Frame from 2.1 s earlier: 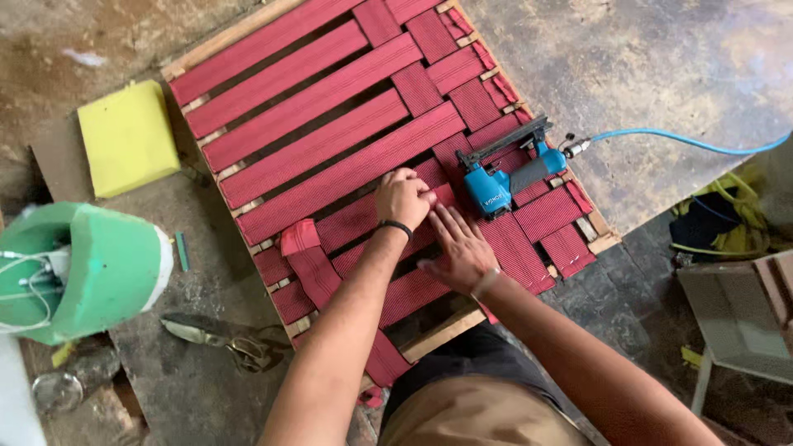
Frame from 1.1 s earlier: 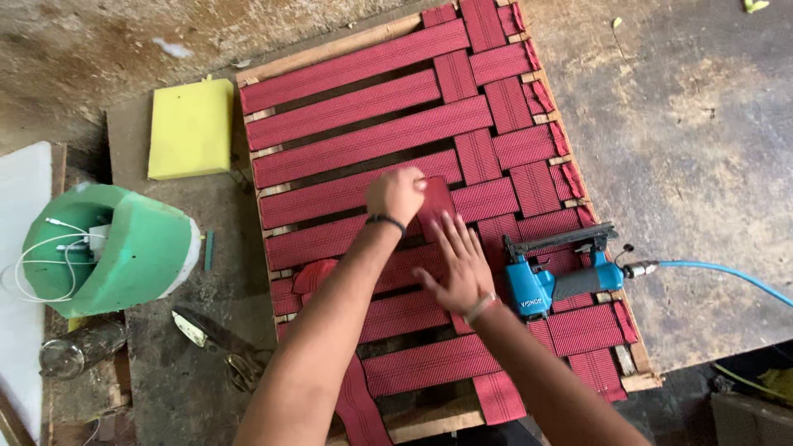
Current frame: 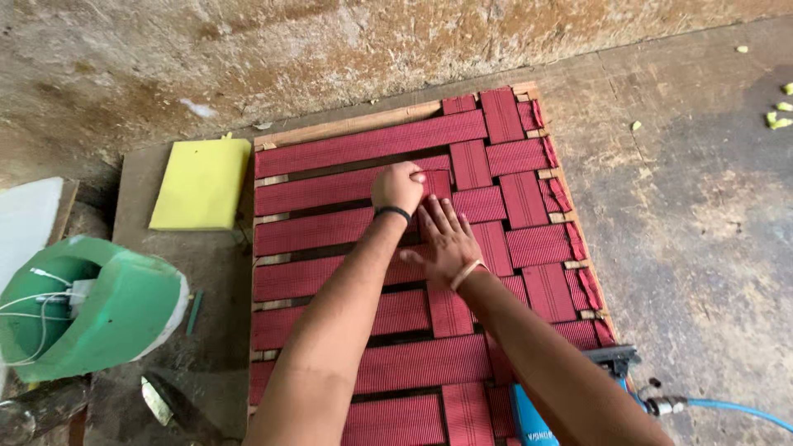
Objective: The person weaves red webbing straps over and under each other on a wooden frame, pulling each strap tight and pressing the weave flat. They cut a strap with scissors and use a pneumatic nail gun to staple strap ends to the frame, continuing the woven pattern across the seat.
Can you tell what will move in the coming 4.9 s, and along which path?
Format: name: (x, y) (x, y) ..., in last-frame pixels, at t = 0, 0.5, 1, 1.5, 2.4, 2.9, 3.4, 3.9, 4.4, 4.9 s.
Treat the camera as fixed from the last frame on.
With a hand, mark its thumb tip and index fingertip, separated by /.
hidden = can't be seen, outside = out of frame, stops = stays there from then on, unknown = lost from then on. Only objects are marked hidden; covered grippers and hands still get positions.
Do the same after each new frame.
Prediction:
blue pneumatic staple gun: (589, 388) (589, 388) (589, 388) (589, 388) (556, 350) (508, 179) (507, 173) (491, 137) (459, 101) (439, 101)
red webbing strap: (449, 310) (450, 316) (446, 312) (443, 311) (445, 313) (445, 312) (446, 309) (448, 301) (452, 296) (450, 289)
left hand: (424, 176)/(423, 176) (411, 179)/(426, 171) (404, 149)/(406, 150) (419, 132)/(401, 136) (436, 182)/(429, 163) (429, 168)/(428, 172) (425, 106)/(422, 104) (425, 110)/(420, 112) (425, 108)/(423, 110) (407, 113)/(406, 92)
right hand: (404, 252)/(426, 201) (398, 230)/(427, 203) (443, 207)/(434, 205) (450, 201)/(440, 197) (528, 382)/(531, 328) (481, 206)/(487, 163) (486, 205)/(489, 160) (474, 153)/(491, 141) (455, 106)/(461, 113) (442, 108)/(448, 115)

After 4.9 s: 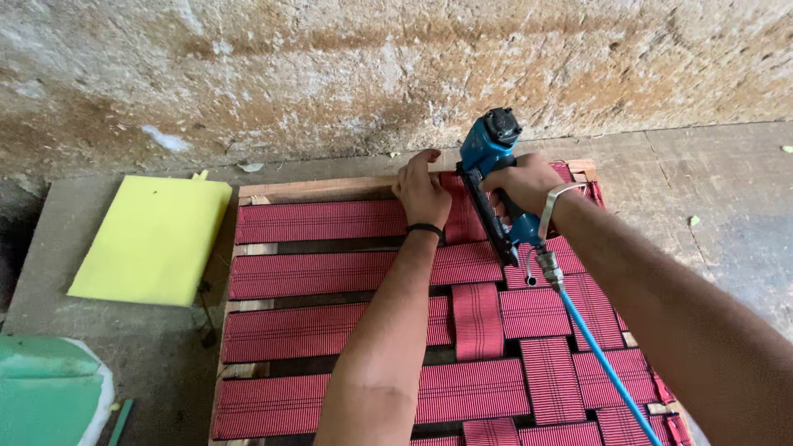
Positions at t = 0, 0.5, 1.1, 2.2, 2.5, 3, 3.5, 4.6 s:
blue pneumatic staple gun: (499, 186) (497, 189) (577, 255) (588, 277) stops
red webbing strap: (488, 424) (495, 445) stops
left hand: (432, 177)/(436, 154) (425, 178)/(420, 156) (443, 271)/(437, 241) outside outside outside outside (426, 439)/(429, 434)
right hand: (486, 184)/(492, 193) (478, 188)/(491, 206) (550, 286)/(570, 240) outside outside outside outside outside

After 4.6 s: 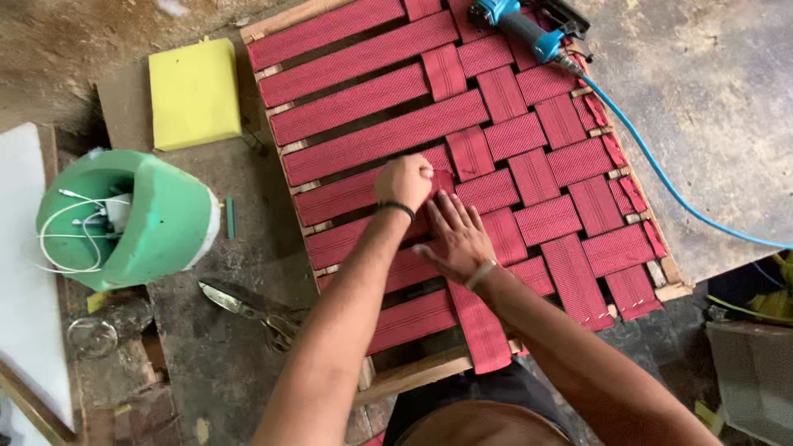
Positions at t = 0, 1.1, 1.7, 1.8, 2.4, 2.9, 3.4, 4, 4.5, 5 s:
blue pneumatic staple gun: (527, 25) (527, 25) (527, 25) (527, 25) (527, 25) (527, 25) (527, 25) (527, 25) (531, 20) outside
red webbing strap: (468, 291) (445, 213) (428, 181) (429, 174) (427, 173) (415, 142) (418, 157) (417, 155) (420, 157) (424, 155)
left hand: (423, 167)/(425, 166) (390, 74)/(391, 72) (368, 39)/(370, 40) (366, 3)/(366, 2) (373, 22)/(362, 21) outside (373, 1)/outside (383, 10)/(376, 4) outside outside
right hand: (417, 246)/(432, 200) (387, 150)/(401, 109) (405, 119)/(408, 93) (380, 86)/(387, 42) (368, 60)/(384, 34) (395, 44)/(394, 29) (394, 39)/(394, 20) (395, 38)/(392, 9) (500, 49)/outside outside

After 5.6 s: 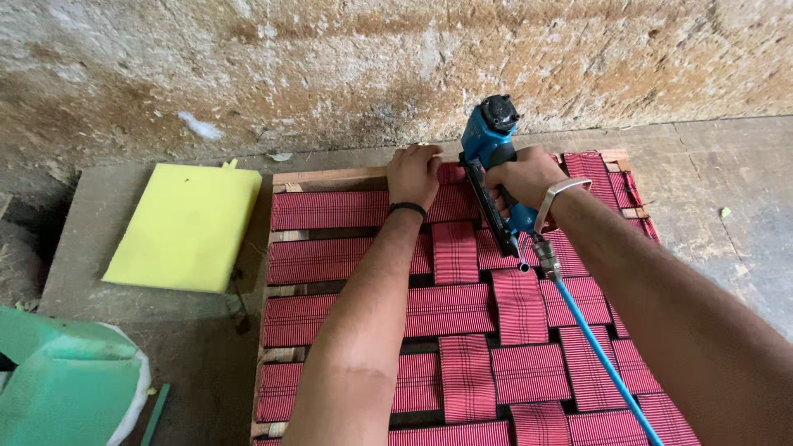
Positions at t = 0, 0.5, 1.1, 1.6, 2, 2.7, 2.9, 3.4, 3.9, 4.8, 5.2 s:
blue pneumatic staple gun: (501, 177) (474, 178) (470, 176) (619, 266) (598, 251) (633, 312) stops
red webbing strap: (540, 422) (540, 422) (540, 422) (540, 422) (540, 422) (540, 422) (540, 422) outside (530, 413) (501, 364) (517, 397)
red webbing strap: (468, 396) (455, 406) stops
left hand: (435, 159)/(437, 150) (415, 161)/(407, 134) (413, 169)/(406, 142) (456, 178)/(431, 144) (471, 336)/(443, 286) outside outside outside outside outside outside
right hand: (489, 181)/(494, 190) (465, 183)/(470, 191) (456, 181)/(463, 193) (576, 291)/(596, 245) (558, 278)/(577, 229) outside outside outside outside outside outside

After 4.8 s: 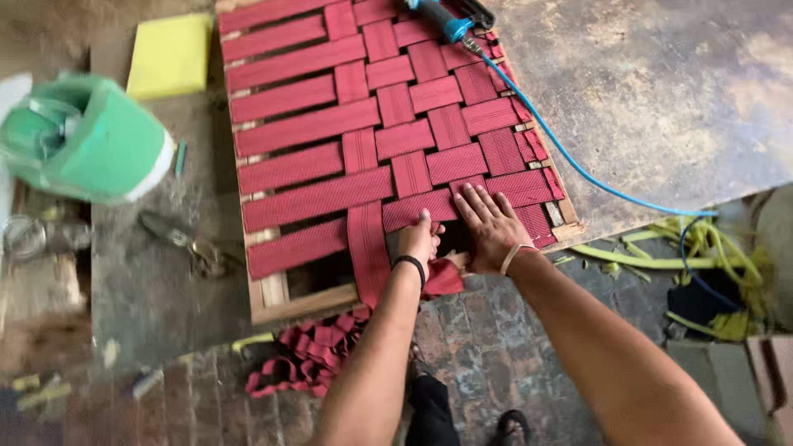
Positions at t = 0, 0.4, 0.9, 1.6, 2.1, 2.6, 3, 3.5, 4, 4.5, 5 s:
blue pneumatic staple gun: (446, 16) (446, 16) (446, 16) (446, 16) (439, 3) (478, 169) (529, 289) (509, 293) (480, 297) (491, 221) (497, 195)
red webbing strap: (395, 105) (398, 110) (405, 132) (404, 106) (406, 108) (405, 106) (407, 113) (412, 124) (413, 124) (395, 107) (394, 106)
red webbing strap: (356, 114) (356, 114) (356, 114) (356, 114) (356, 114) (356, 114) (356, 114) (356, 114) (356, 114) (356, 114) (366, 132)
left hand: (426, 208)/(442, 230) (455, 282)/(450, 287) (457, 320)/(470, 338) (457, 294)/(444, 306) (447, 282)/(436, 292) (460, 291)/(450, 305) (457, 281)/(446, 286) (460, 283)/(449, 298) (462, 281)/(448, 282) (460, 312)/(450, 321) (387, 218)/(393, 221)
right hand: (457, 271)/(458, 193) (460, 245)/(452, 182) (464, 248)/(452, 184) (456, 116)/(465, 69) (427, 56)/(453, 1) (483, 191)/(488, 157) (513, 301)/(526, 310) (499, 309)/(499, 302) (473, 314)/(475, 307) (497, 244)/(501, 210) (396, 240)/(412, 233)

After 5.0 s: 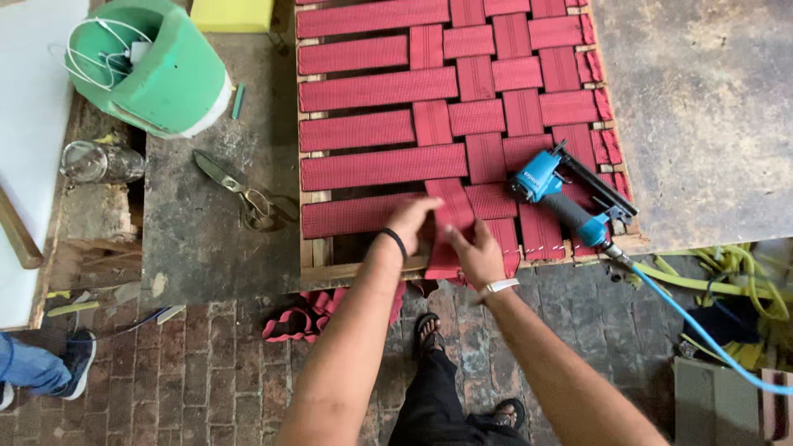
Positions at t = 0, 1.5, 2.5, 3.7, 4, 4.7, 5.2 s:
blue pneumatic staple gun: (570, 198) (570, 198) (570, 198) (508, 303) (489, 301) (521, 320) (552, 323)
red webbing strap: (430, 105) (432, 106) (433, 112) (454, 122) (456, 123) (454, 124) (450, 124)
left hand: (438, 200)/(443, 203) (459, 251)/(469, 271) (460, 270)/(454, 267) (477, 278)/(470, 280) (481, 291)/(479, 283) (480, 279)/(480, 297) (473, 287)/(478, 292)
right hand: (450, 225)/(464, 219) (480, 233)/(480, 180) (503, 251)/(511, 207) (498, 315)/(516, 320) (481, 314)/(497, 312) (508, 330)/(520, 347) (534, 323)/(548, 338)

